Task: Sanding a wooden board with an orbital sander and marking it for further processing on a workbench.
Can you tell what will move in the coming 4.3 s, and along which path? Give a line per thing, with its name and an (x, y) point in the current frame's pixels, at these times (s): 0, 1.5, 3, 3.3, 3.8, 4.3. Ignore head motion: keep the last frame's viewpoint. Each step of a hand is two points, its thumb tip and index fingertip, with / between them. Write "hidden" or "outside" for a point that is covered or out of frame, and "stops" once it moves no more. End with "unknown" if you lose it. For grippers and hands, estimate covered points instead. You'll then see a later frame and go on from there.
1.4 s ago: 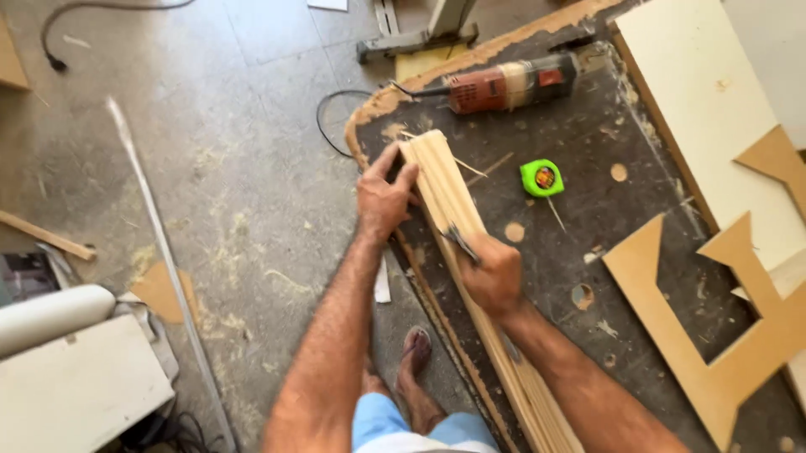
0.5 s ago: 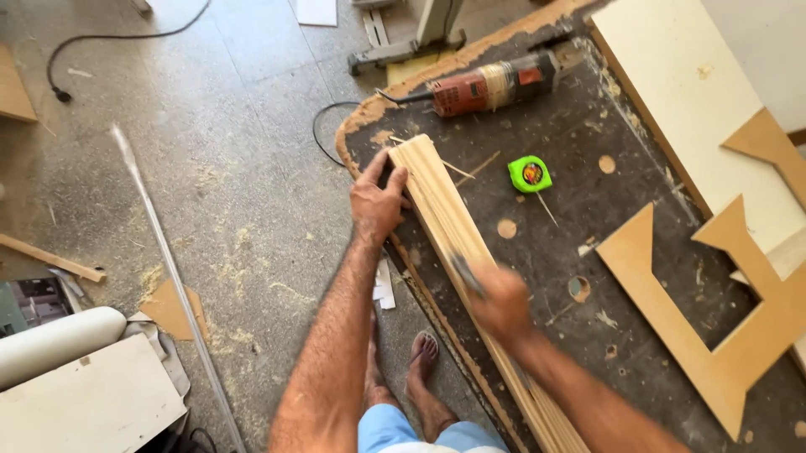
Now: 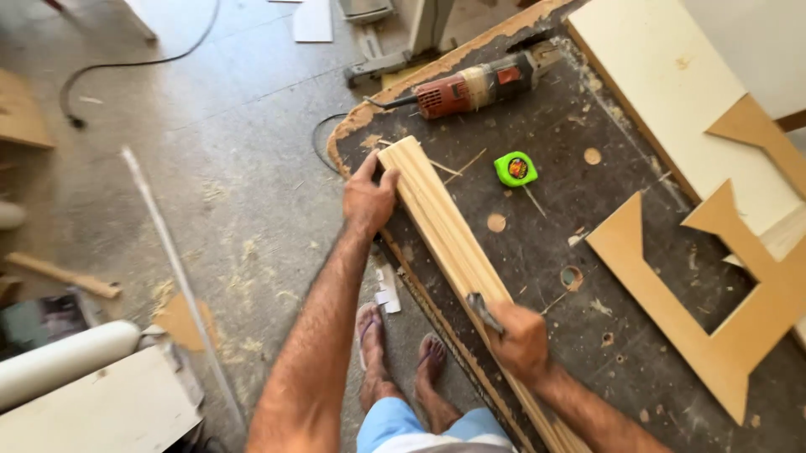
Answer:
long pine board: (499, 325) (475, 341) (461, 334) (476, 331) stops
dark gray piece of sandpaper: (484, 312) (449, 289) (495, 351) (523, 401) (550, 383) outside
left hand: (395, 170)/(376, 149) (425, 234)/(395, 168) (427, 228)/(399, 162) (431, 229)/(399, 163) (486, 362)/(475, 329) outside
right hand: (485, 316)/(482, 310) (456, 308)/(456, 285) (493, 367)/(495, 338) (524, 424)/(528, 401) (534, 391)/(541, 379) outside

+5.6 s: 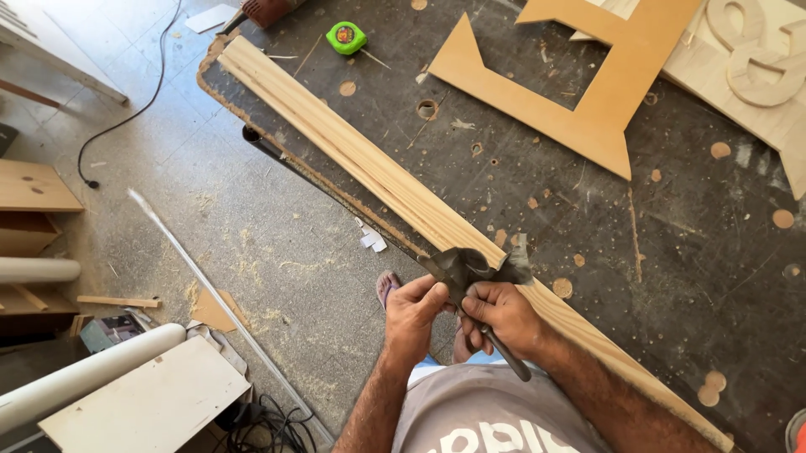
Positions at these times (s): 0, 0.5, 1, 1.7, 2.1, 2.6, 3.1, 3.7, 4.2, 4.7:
dark gray piece of sandpaper: (466, 269) (460, 262) (460, 263) (467, 253) (472, 248) (470, 236) (467, 243) (466, 272) (466, 278) (469, 288)
metal table knife: (485, 330) (495, 294) (487, 289) (481, 314) (482, 304) (500, 288) (500, 271) (499, 284) (504, 289) (519, 292)
left hand: (445, 287)/(445, 276) (439, 261)/(442, 265) (433, 267)/(433, 272) (441, 264)/(440, 265) (445, 256)/(443, 261) (444, 250)/(442, 254) (457, 272)/(447, 261) (475, 278)/(466, 271) (463, 288)/(466, 281) (471, 298)/(459, 290)
right hand: (462, 298)/(467, 313) (484, 270)/(482, 269) (484, 285)/(486, 276) (465, 300)/(465, 293) (470, 286)/(472, 289) (467, 283)/(468, 265) (476, 262)/(478, 266) (481, 283)/(482, 284) (471, 298)/(466, 277) (473, 290)/(483, 298)

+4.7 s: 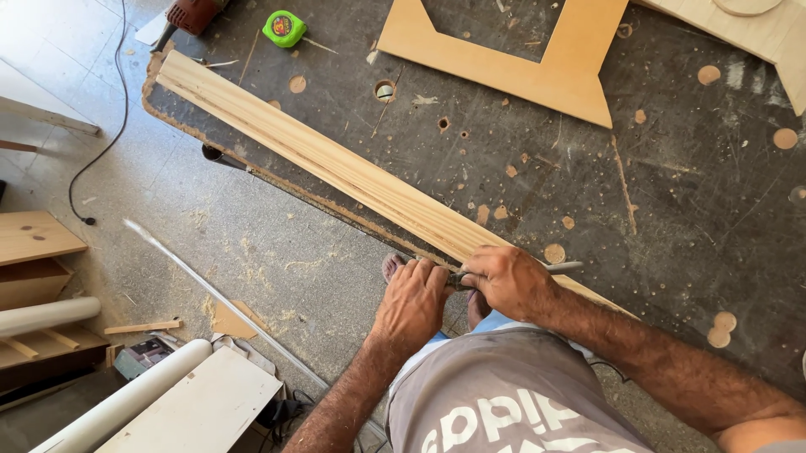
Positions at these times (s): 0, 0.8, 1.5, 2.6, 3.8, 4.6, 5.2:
dark gray piece of sandpaper: (453, 277) (447, 269) (448, 282) (453, 277) (459, 284) (448, 278) (421, 271)
metal table knife: (506, 272) (506, 273) (506, 279) (511, 270) (501, 263) (496, 264) (467, 271)
left hand: (456, 288)/(444, 280) (452, 301)/(445, 281) (451, 304)/(439, 306) (452, 296)/(441, 295) (458, 289)/(436, 310) (447, 280)/(443, 289) (427, 275)/(423, 260)
right hand: (459, 278)/(471, 283) (467, 298)/(466, 281) (458, 306)/(473, 304) (464, 289)/(472, 292) (455, 301)/(457, 272) (444, 289)/(442, 266) (440, 273)/(441, 272)

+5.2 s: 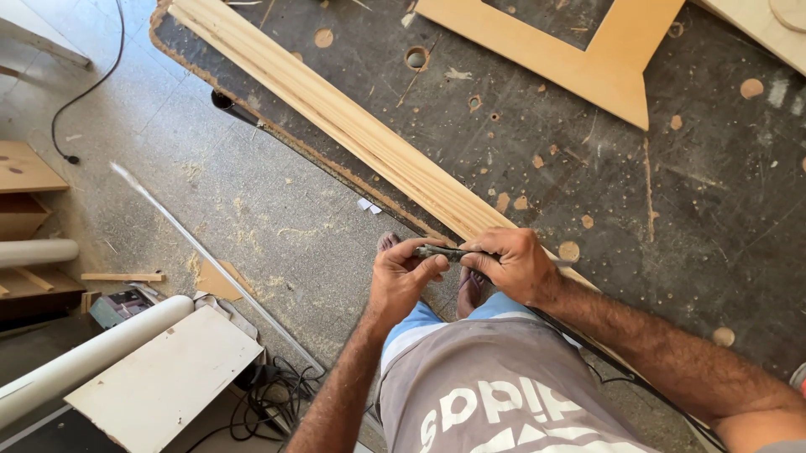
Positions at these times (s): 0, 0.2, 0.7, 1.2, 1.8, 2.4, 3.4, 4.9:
long pine board: (441, 196) (441, 196) (441, 196) (441, 196) (441, 196) (432, 176) (421, 167) (411, 163)
dark gray piece of sandpaper: (440, 253) (435, 248) (445, 243) (445, 247) (411, 190) (409, 188) (365, 151) (403, 184)
left hand: (445, 258)/(440, 242) (440, 249)/(438, 244) (449, 246)/(448, 244) (451, 257)/(446, 249) (342, 174)/(343, 174) (332, 69)/(313, 52) (331, 70)/(317, 69) (330, 69)/(318, 71)
right hand: (460, 257)/(461, 256) (452, 259)/(452, 254) (453, 254)/(457, 245) (451, 250)/(452, 248) (416, 202)/(432, 207) (411, 195)/(427, 200) (367, 156)/(366, 131) (410, 195)/(404, 179)

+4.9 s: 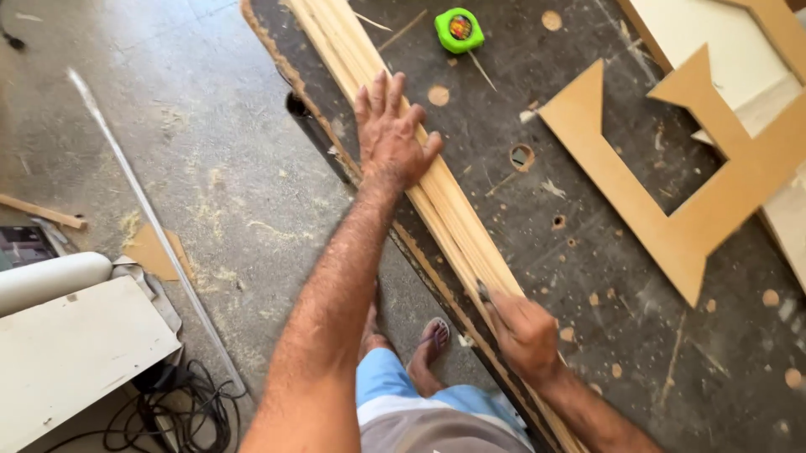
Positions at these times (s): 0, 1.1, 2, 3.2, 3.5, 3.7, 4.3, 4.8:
long pine board: (469, 249) (459, 243) (459, 250) (455, 244) (447, 232) (448, 231) (436, 221) (427, 207)
dark gray piece of sandpaper: (484, 293) (479, 289) (474, 284) (495, 324) (457, 262) (511, 346) (506, 343) (516, 354)
left hand: (443, 138)/(426, 130) (438, 137)/(425, 122) (436, 143)/(390, 92) (431, 139)/(390, 89) (430, 137)/(386, 85) (432, 139)/(393, 93) (429, 137)/(388, 88) (444, 152)/(401, 107)
right hand: (487, 308)/(486, 289) (494, 300)/(476, 282) (481, 297)/(471, 284) (503, 335)/(499, 324) (466, 273)/(461, 272) (515, 358)/(515, 348) (517, 355)/(500, 337) (531, 368)/(516, 348)

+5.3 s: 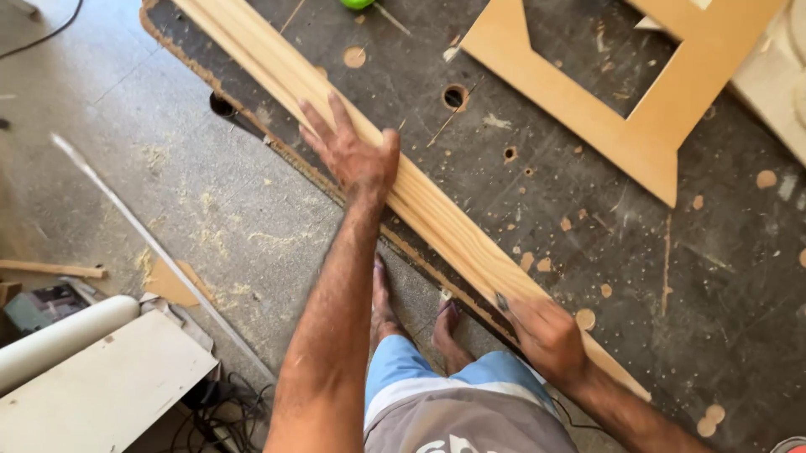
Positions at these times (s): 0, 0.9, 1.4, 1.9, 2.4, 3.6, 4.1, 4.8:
long pine board: (390, 182) (379, 164) (380, 162) (378, 162) (368, 147) (362, 151) (366, 153) (357, 142)
dark gray piece of sandpaper: (502, 303) (489, 287) (491, 288) (495, 294) (439, 239) (477, 280) (447, 253) (561, 356)
left hand: (388, 132)/(328, 90) (367, 113)/(305, 71) (369, 111)/(308, 71) (368, 112)/(309, 73) (410, 146)/(353, 108) (396, 147)/(347, 104) stops
right hand: (511, 315)/(506, 300) (505, 300)/(487, 281) (502, 303)/(492, 285) (513, 309)/(496, 290) (449, 250)/(440, 236) (485, 290)/(477, 276) (459, 264)/(452, 256) (572, 371)/(566, 361)

